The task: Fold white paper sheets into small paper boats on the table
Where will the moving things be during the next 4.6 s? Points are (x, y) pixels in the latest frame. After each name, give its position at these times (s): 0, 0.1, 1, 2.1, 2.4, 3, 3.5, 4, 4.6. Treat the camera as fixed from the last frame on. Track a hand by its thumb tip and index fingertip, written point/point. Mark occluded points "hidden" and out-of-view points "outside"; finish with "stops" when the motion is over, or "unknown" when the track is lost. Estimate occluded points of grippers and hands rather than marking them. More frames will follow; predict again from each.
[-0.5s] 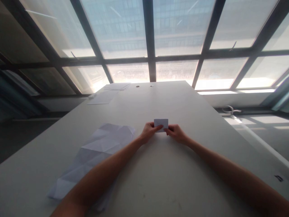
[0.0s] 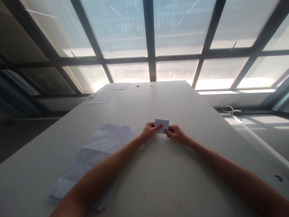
small folded white paper boat: (162, 126) (162, 126) (164, 138) (164, 129) (165, 126) (165, 124) (164, 128) (166, 135) (165, 139)
left hand: (162, 125)/(164, 127) (162, 125)/(163, 127) (164, 127)/(161, 134) (166, 129)/(164, 128) (167, 132)/(165, 127) (166, 132)/(164, 121) (166, 128)/(163, 131) (167, 131)/(162, 135) (166, 129)/(162, 135)
right hand: (164, 131)/(168, 136) (165, 132)/(169, 137) (165, 130)/(170, 135) (165, 129)/(168, 131) (167, 127)/(170, 130) (166, 129)/(168, 127) (165, 128)/(167, 132) stops

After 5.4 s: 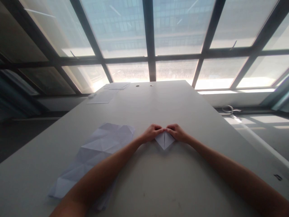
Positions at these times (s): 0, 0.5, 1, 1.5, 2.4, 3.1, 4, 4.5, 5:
small folded white paper boat: (165, 140) (163, 131) (162, 121) (161, 121) (161, 128) (162, 130) (166, 135) (166, 133) (164, 129)
left hand: (166, 129)/(160, 135) (160, 122)/(160, 126) (148, 115)/(148, 118) (155, 117)/(154, 116) (163, 127)/(164, 124) (161, 124)/(161, 124) (160, 121)/(162, 124) (164, 127)/(165, 128) (161, 124)/(162, 125)
right hand: (165, 129)/(169, 135) (170, 123)/(172, 130) (176, 117)/(175, 122) (174, 118)/(173, 121) (164, 132)/(168, 135) (164, 132)/(171, 136) (165, 134)/(172, 138) (165, 130)/(170, 136) (164, 136)/(166, 138)

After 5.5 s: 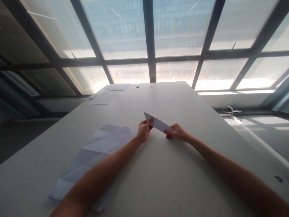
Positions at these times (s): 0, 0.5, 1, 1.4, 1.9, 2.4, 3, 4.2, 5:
small folded white paper boat: (158, 124) (155, 121) (155, 122) (154, 121) (164, 131) (164, 136) (165, 131) (164, 131) (153, 121)
left hand: (153, 118)/(154, 119) (157, 121)/(156, 120) (158, 122)/(158, 121) (155, 120)/(155, 120) (163, 129)/(164, 129) (155, 119)/(156, 121) (160, 124)/(163, 126) (160, 123)/(162, 125) (148, 116)/(149, 116)
right hand: (164, 132)/(167, 136) (166, 128)/(168, 135) (165, 128)/(168, 133) (165, 129)/(168, 135) (164, 134)/(170, 138) (165, 138)/(172, 140) (165, 133)/(171, 137) (163, 137)/(168, 140) (166, 126)/(168, 136)

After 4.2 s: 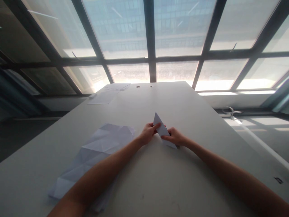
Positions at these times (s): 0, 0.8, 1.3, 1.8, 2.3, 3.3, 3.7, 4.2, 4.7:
small folded white paper boat: (163, 131) (153, 121) (164, 134) (165, 142) (167, 128) (162, 128) (163, 130) stops
left hand: (160, 123)/(162, 125) (148, 116)/(149, 116) (162, 125)/(163, 126) (156, 119)/(157, 121) (164, 127)/(163, 124) (161, 129)/(164, 122) (164, 129)/(165, 128) (163, 130)/(164, 130) (164, 130)/(164, 130)
right hand: (163, 137)/(168, 140) (166, 126)/(168, 136) (163, 132)/(170, 137) (164, 138)/(173, 139) (168, 126)/(170, 132) (167, 128)/(169, 133) (167, 129)/(167, 131) (169, 130)/(171, 130) (170, 129)/(168, 124)

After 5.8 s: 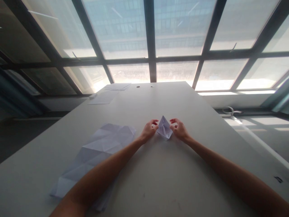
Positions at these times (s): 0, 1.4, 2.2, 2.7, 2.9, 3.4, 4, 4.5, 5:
small folded white paper boat: (164, 128) (161, 107) (159, 103) stops
creased white paper sheet: (94, 156) (94, 156) (94, 156) (94, 156) (104, 165) (112, 161) (169, 150) stops
creased white paper sheet: hidden hidden hidden hidden hidden (90, 194) (102, 167) (119, 157) (97, 166)
left hand: (158, 126)/(159, 121) (150, 122)/(150, 118) (150, 122)/(151, 119) (134, 113)/(137, 112) (118, 119)/(122, 118) (119, 118)/(123, 117) (135, 142)/(140, 132) (167, 117)/(170, 116) (152, 123)/(155, 123)
right hand: (171, 126)/(170, 122) (160, 106)/(162, 107) (160, 98)/(162, 98) (144, 123)/(144, 125) (129, 132)/(131, 130) (138, 120)/(140, 121) (176, 120)/(178, 121) (175, 122)/(176, 122) (175, 122)/(176, 122)

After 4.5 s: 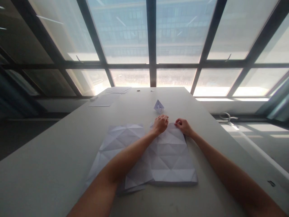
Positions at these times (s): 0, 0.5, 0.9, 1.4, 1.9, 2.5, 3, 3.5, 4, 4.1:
creased white paper sheet: (171, 150) (171, 150) (171, 147) (172, 147) (168, 144) (169, 143) stops
creased white paper sheet: (123, 154) (103, 163) stops
left hand: (168, 119)/(170, 119) (153, 125)/(156, 124) (161, 143)/(163, 132) (163, 144)/(164, 132) (159, 137)/(162, 131) unknown
right hand: (175, 124)/(176, 124) (175, 124)/(175, 125) (176, 123)/(175, 118) (169, 131)/(170, 124) (166, 135)/(165, 127) (170, 131)/(169, 125) (173, 130)/(172, 124) (165, 138)/(163, 128) (170, 132)/(170, 125) (171, 131)/(171, 124)

